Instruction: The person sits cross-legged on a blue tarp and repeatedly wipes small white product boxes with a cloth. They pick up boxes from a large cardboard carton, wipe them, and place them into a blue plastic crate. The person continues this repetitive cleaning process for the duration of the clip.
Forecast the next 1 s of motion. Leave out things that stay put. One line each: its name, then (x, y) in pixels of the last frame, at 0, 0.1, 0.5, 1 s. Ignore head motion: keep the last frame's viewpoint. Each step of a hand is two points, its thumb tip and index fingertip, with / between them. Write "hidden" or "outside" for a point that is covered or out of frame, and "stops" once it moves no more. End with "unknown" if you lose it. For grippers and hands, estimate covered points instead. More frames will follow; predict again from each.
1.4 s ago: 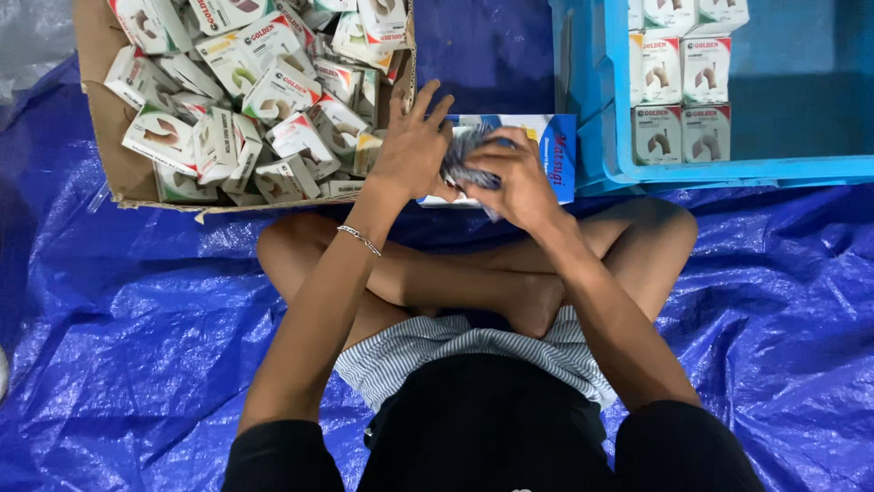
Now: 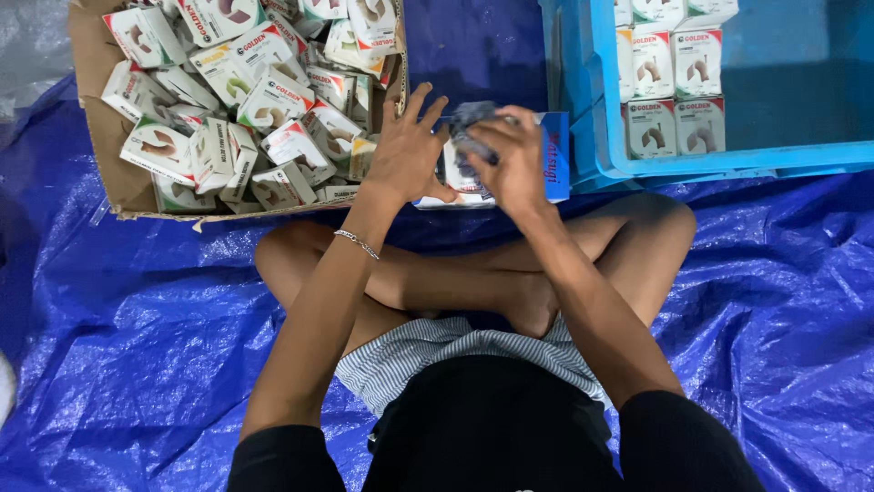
blue-grey striped cloth: (474, 134) (463, 149) (508, 162) (521, 167)
left hand: (457, 201)/(446, 127) (454, 199)/(438, 137) (459, 205)/(451, 122) (477, 172)/(455, 139)
right hand: (462, 152)/(467, 130) (450, 165)/(454, 149) (501, 160)/(510, 147) (504, 179)/(497, 155)

